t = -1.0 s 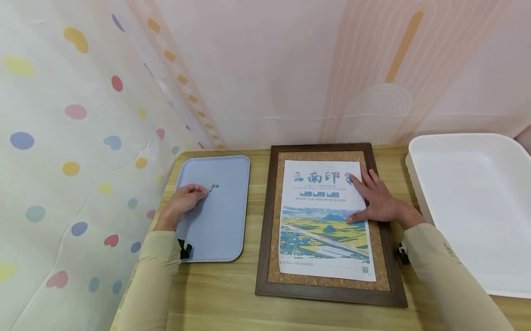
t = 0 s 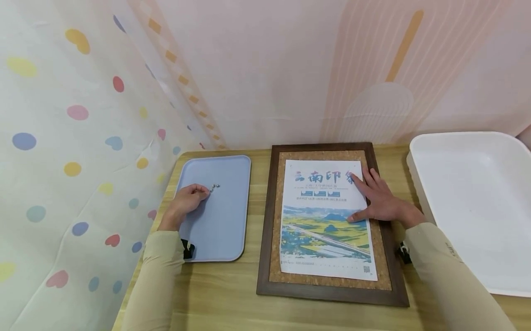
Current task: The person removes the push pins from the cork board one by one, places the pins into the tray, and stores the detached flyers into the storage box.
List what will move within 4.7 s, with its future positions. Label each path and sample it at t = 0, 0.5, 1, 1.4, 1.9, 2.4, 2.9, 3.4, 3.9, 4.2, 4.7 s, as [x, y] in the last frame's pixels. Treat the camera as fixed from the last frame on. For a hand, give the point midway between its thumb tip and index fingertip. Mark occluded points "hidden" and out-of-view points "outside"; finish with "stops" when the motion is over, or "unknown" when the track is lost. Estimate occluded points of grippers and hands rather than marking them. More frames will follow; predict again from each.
left hand: [196, 193] [197, 192] [197, 192] [197, 192] [194, 189] [211, 182] [245, 183] [263, 184] [270, 185] stops

